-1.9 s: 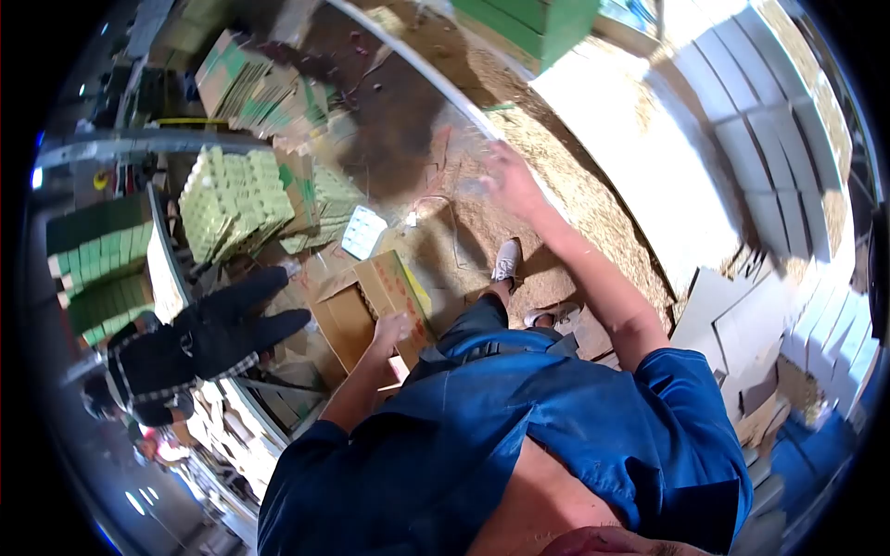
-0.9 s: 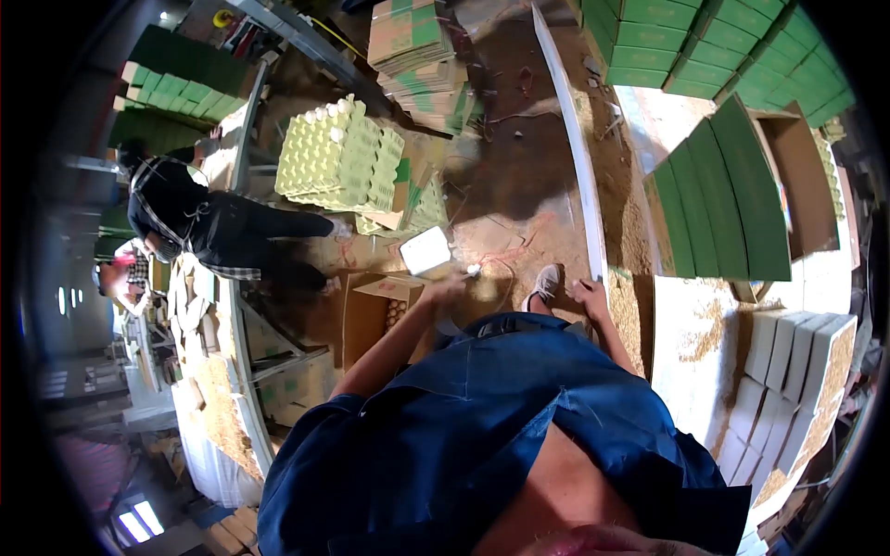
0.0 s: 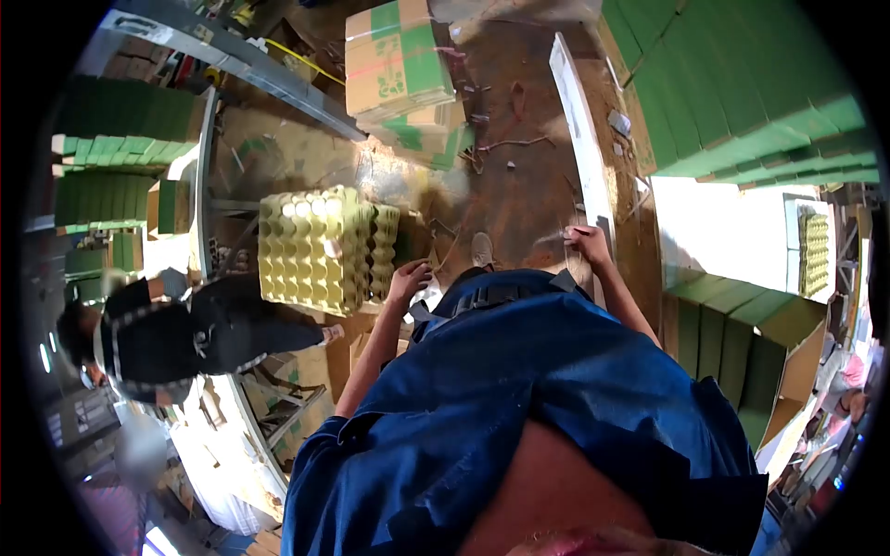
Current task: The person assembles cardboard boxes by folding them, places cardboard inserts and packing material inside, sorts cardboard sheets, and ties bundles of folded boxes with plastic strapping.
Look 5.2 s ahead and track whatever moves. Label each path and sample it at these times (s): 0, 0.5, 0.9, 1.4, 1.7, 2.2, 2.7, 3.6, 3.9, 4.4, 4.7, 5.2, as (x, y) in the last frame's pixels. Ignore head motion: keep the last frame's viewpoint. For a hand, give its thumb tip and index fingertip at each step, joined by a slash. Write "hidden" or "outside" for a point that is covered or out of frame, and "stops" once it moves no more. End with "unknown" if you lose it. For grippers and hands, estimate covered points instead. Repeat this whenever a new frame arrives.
bundle of flat green and brown cartons: (396, 58) (396, 58) (396, 58) (395, 59) (395, 66) (406, 62) (461, 36) (526, 44) (536, 54) (563, 80) (598, 130) (619, 306)
red plastic strap: (396, 60) (396, 60) (396, 60) (404, 77) (399, 89) (410, 85) (444, 74) (463, 51) (476, 60) (491, 109) (507, 153) (558, 261)
white plastic strap: (389, 29) (389, 29) (389, 29) (394, 30) (399, 38) (404, 33) (472, 13) (548, 42) (560, 45) (572, 77) (595, 127) (634, 323)
left hand: (425, 264)/(429, 261) (384, 166)/(389, 166) (349, 110)/(338, 113) (344, 62)/(354, 72) (352, 62)/(364, 71) (359, 50)/(374, 56) (408, 9)/(425, 19) outside (503, 2)/(511, 17) (513, 42)/(514, 56) (543, 92)/(541, 104) (638, 263)/(628, 265)
right hand: (569, 229)/(565, 228) (520, 121)/(516, 124) (460, 64)/(460, 59) (454, 69)/(455, 72) (447, 61)/(446, 75) (458, 63)/(458, 70) (497, 75)/(496, 77) (498, 98)/(492, 96) (514, 108)/(510, 106) (542, 171)/(534, 162) (552, 227)/(543, 213) (527, 314)/(526, 306)

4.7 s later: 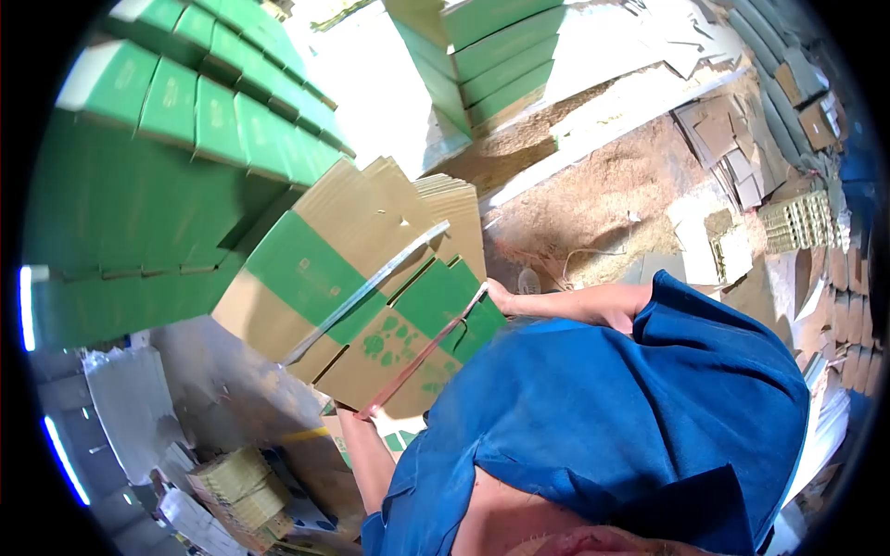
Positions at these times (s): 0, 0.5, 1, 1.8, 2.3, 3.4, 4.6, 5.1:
bundle of flat green and brown cartons: (366, 285) (519, 190) (633, 172) (679, 82) (638, 31) outside stops
red plastic strap: (424, 353) (499, 272) (577, 222) (648, 113) (610, 56) (548, 8) outside outside
white plastic strap: (364, 289) (518, 174) (645, 157) (689, 73) (651, 31) outside outside outside
left hand: (358, 351)/(369, 343) (465, 210)/(471, 211) (589, 147)/(587, 152) (651, 62)/(644, 64) (602, 0)/(593, 9) outside outside outside
right hand: (471, 282)/(462, 293) (558, 266)/(551, 269) (608, 262)/(600, 263) (657, 145)/(650, 150) (633, 103)/(630, 108) outside outside outside

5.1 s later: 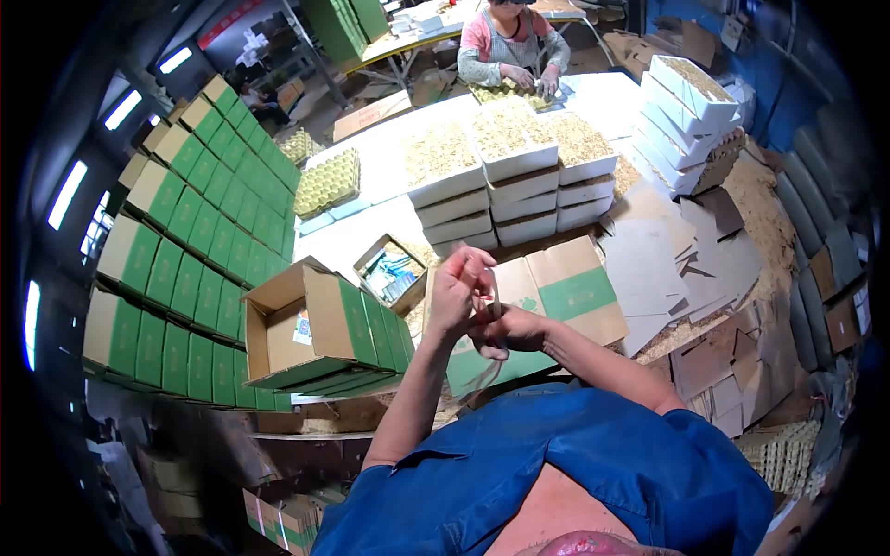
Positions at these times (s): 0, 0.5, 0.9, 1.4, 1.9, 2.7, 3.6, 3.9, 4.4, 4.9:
red plastic strap: (489, 309) (534, 299) (483, 279) (484, 300) (489, 323) (480, 294) (476, 310) (494, 305) (501, 320) (552, 328)
white plastic strap: (491, 309) (518, 289) (482, 269) (490, 294) (485, 315) (480, 291) (471, 303) (489, 299) (502, 326) (556, 324)
left hand: (478, 257)/(488, 266) (510, 333)/(516, 335) (488, 270)/(491, 266) (466, 291)/(474, 283) (487, 319)/(502, 318) (480, 299)/(484, 291) (473, 308)/(476, 305) (473, 307)/(481, 295) (494, 316)/(493, 310) (537, 341)/(547, 316)
right hand: (476, 329)/(468, 330) (552, 245)/(548, 267) (483, 325)/(493, 331) (500, 298)/(507, 307) (485, 313)/(491, 323) (492, 315)/(490, 313) (479, 309)/(474, 302) (503, 295)/(496, 290) (503, 312)/(496, 309) (564, 325)/(559, 315)

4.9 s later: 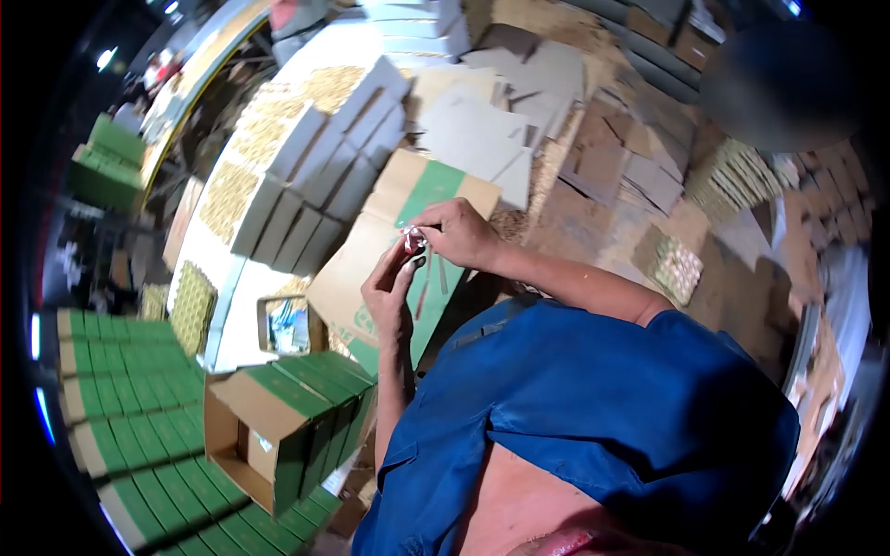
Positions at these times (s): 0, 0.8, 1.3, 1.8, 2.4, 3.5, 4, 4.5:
red plastic strap: (414, 243) (533, 200) (612, 151) (747, 71) hidden hidden hidden hidden
white plastic strap: (414, 236) (529, 191) (611, 147) (750, 71) hidden hidden hidden hidden
green and brown cardboard box: hidden hidden hidden hidden hidden (399, 254) (411, 238) (404, 257)
left hand: (413, 265)/(402, 238) (518, 189)/(517, 182) (604, 139)/(600, 138) (591, 165)/(589, 167) (516, 214)/(509, 211) (372, 330)/(349, 332) (334, 329)/(339, 333) (344, 340)/(347, 334)
right hand: (422, 231)/(410, 228) (540, 184)/(530, 178) (622, 147)/(616, 135) (748, 76)/(747, 71) (578, 211)/(566, 211) (465, 182)/(458, 155) (456, 103)/(446, 90) (447, 109)/(437, 88)

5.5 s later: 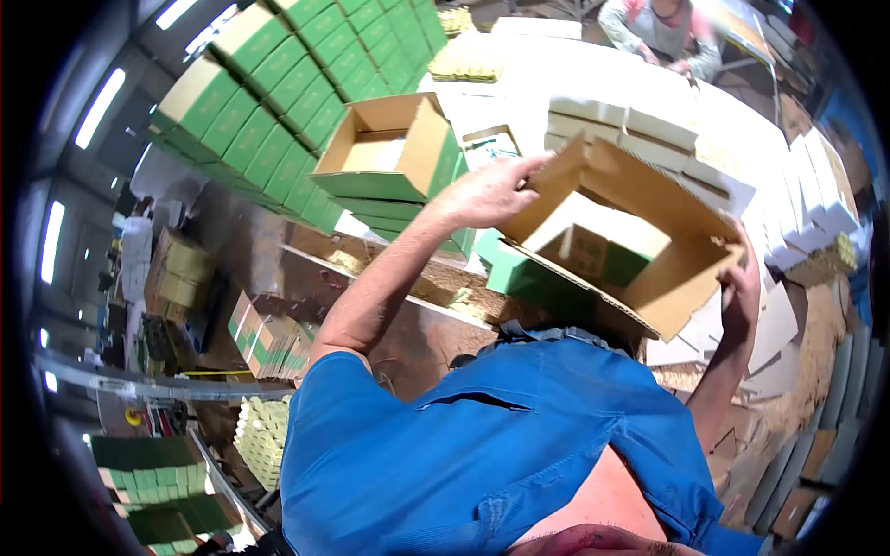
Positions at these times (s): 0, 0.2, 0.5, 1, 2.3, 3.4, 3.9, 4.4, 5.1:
green and brown cardboard box: (619, 239) (609, 238) (610, 241) (611, 246) (607, 249) (579, 248) stops
white tray filled with husks: (662, 104) (662, 104) (662, 104) (662, 104) (662, 104) (662, 104) (662, 104) (663, 111) (663, 133)
left hand: (537, 197)/(549, 164) (547, 201)/(560, 160) (587, 234)/(592, 187) (581, 248)/(595, 228) (572, 243)/(574, 209) (521, 210)/(528, 217) (536, 218)/(541, 214) stops
right hand: (729, 271)/(729, 222) (699, 223)/(698, 194) (676, 206)/(701, 193) (655, 232)/(660, 225) (654, 326)/(667, 285) (640, 198)/(652, 206) (689, 128)/(709, 133) (689, 122)/(688, 128) (714, 157)/(706, 159)

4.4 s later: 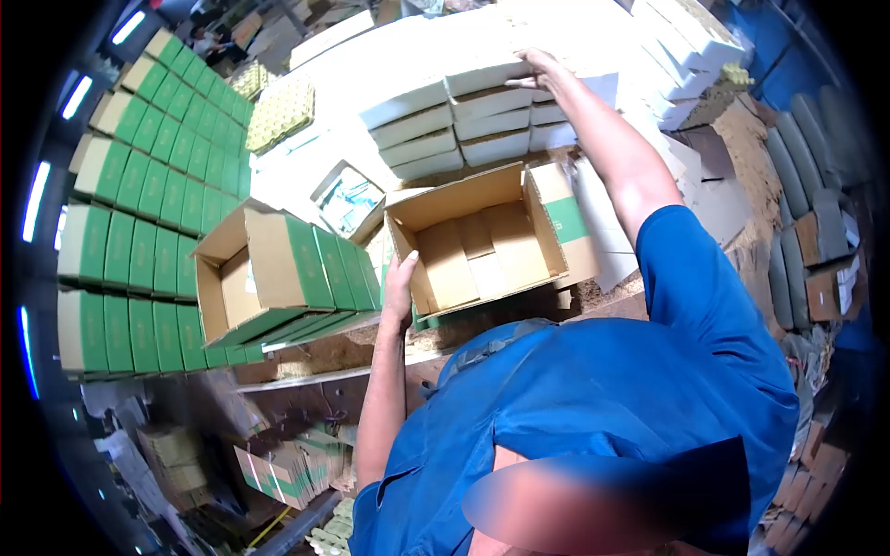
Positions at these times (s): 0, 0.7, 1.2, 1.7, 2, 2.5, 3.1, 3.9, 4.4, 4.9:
green and brown cardboard box: (473, 243) (474, 243) (478, 243) (485, 282) (492, 269) (478, 252) (480, 234) (482, 230) stops
white tray filled with husks: (484, 49) (510, 72) (561, 133) (484, 214) (478, 210) (479, 233) (479, 233) (479, 233) hidden hidden
grey cardboard insert sheet: hidden hidden (622, 218) (622, 218) (622, 218) (622, 218) (620, 195) (640, 125) (474, 236) (473, 238)
left hand: (412, 255)/(416, 244) (410, 253)/(416, 251) (412, 246)/(419, 239) (411, 247)/(422, 239) (398, 237)/(413, 233) (405, 239)/(415, 235) (409, 236)/(415, 239) (412, 237)/(418, 232) (399, 241)/(408, 234) (378, 215)/(373, 211)
right hand: (515, 51)/(516, 57) (559, 72)/(552, 76) (631, 111)/(610, 106) (521, 142)/(518, 144) (504, 143)/(503, 150) (516, 178)/(514, 171) (623, 231)/(648, 213) (678, 137)/(678, 121) (494, 178)/(485, 178) (501, 265)/(493, 247)

